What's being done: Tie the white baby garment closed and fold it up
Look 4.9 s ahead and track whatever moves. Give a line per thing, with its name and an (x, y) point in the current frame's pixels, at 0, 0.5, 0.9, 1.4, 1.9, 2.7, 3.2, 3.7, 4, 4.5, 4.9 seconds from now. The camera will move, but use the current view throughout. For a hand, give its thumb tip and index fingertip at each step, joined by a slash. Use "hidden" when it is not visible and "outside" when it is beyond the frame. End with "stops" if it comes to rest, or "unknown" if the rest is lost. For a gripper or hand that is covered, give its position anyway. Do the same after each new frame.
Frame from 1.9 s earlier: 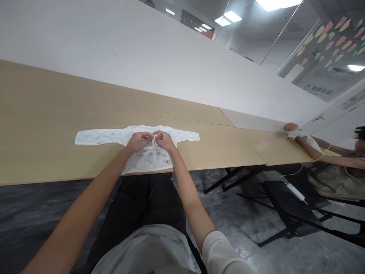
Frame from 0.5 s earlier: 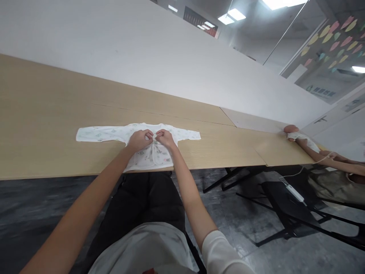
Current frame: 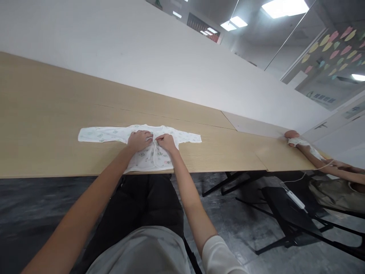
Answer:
left hand: (151, 139)/(153, 138) (151, 136)/(155, 135) (152, 141)/(154, 142) (157, 146)/(157, 147) (157, 144)/(157, 145) (157, 145)/(156, 146) (156, 145)/(155, 146) (154, 147)/(154, 147) (154, 146)/(153, 148) (156, 143)/(158, 141) (155, 144)/(157, 145)
right hand: (159, 141)/(154, 141) (161, 141)/(154, 138) (158, 139)/(155, 136) (159, 145)/(159, 132) (160, 144)/(158, 134) (158, 147)/(155, 136) (158, 147)/(155, 137) (157, 148)/(155, 138) (159, 147)/(157, 138) (158, 145)/(156, 141) (156, 146)/(156, 143)

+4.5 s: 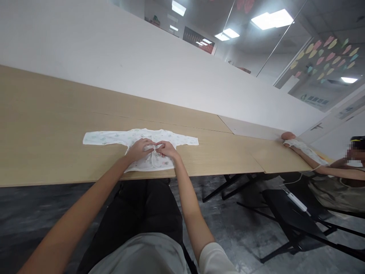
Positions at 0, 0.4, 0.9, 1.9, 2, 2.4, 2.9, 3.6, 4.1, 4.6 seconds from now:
white patterned baby garment: (151, 149) (152, 149) (152, 148) (151, 150) (151, 150) (150, 117) (151, 150) stops
left hand: (154, 149)/(156, 147) (153, 149)/(155, 151) (154, 148)/(155, 143) (128, 138)/(128, 133) (127, 138)/(127, 134) (118, 96)/(114, 95) (96, 154)/(104, 155) (76, 153)/(86, 145) (91, 149)/(90, 143) (89, 147)/(88, 143)
right hand: (156, 150)/(154, 147) (154, 151)/(154, 148) (151, 162)/(153, 152) (170, 140)/(172, 137) (170, 141)/(173, 138) (181, 113)/(181, 112) (185, 156)/(184, 157) (206, 154)/(204, 151) (204, 150)/(204, 148) (150, 152)/(146, 146)

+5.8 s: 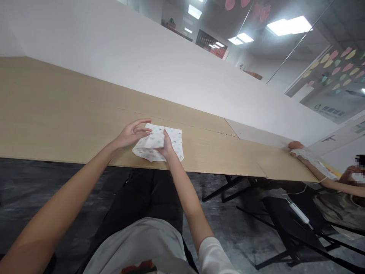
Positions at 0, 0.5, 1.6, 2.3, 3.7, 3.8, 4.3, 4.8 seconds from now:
left hand: (148, 133)/(149, 122) (146, 147)/(148, 143) (147, 151)/(147, 148) (140, 144)/(142, 147) (139, 150)/(143, 150) (142, 139)/(145, 140) (146, 131)/(145, 128) (146, 134)/(146, 128)

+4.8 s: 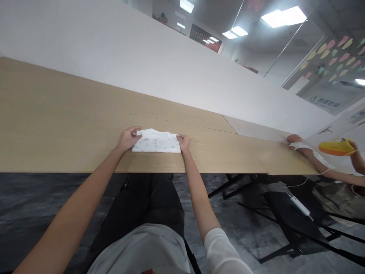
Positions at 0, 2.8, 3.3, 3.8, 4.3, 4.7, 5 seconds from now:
white patterned baby garment: (156, 142) (157, 142) (158, 131) (164, 136) (160, 150) stops
right hand: (177, 137)/(176, 136) (177, 137)/(176, 136) (181, 125)/(180, 126) (195, 101)/(197, 107) (187, 139)/(189, 138) (202, 141)/(202, 140) (205, 143)/(205, 143)

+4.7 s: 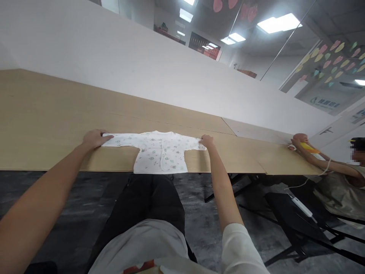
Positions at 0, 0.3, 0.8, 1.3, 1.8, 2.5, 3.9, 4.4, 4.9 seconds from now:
left hand: (113, 136)/(107, 134) (113, 135)/(108, 134) (113, 136)/(106, 135) (112, 136)/(106, 135) (122, 131)/(122, 125) (161, 138)/(163, 138) (161, 138)/(164, 137) (162, 142)/(163, 142) (162, 145)/(163, 145)
right hand: (201, 142)/(201, 141) (204, 144)/(204, 144) (196, 138)/(194, 134) (164, 137)/(162, 137) (162, 139)/(161, 139) (164, 138)/(162, 137) (166, 138)/(164, 135) (168, 136)/(168, 133) (165, 145)/(162, 144)

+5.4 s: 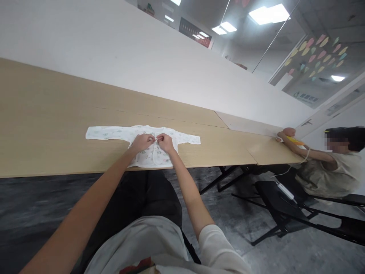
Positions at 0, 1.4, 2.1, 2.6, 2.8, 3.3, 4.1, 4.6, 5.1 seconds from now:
left hand: (154, 140)/(155, 141) (154, 142)/(154, 143) (155, 149)/(154, 150) (155, 149)/(154, 151) (154, 149)/(155, 150) (153, 150)/(156, 148) (152, 134)/(155, 133) stops
right hand: (160, 141)/(156, 139) (161, 142)/(159, 140) (158, 150)/(156, 150) (158, 149)/(156, 149) (158, 149)/(155, 148) (163, 149)/(160, 144) (155, 133)/(156, 135) (160, 134)/(157, 132) (160, 135)/(155, 132)

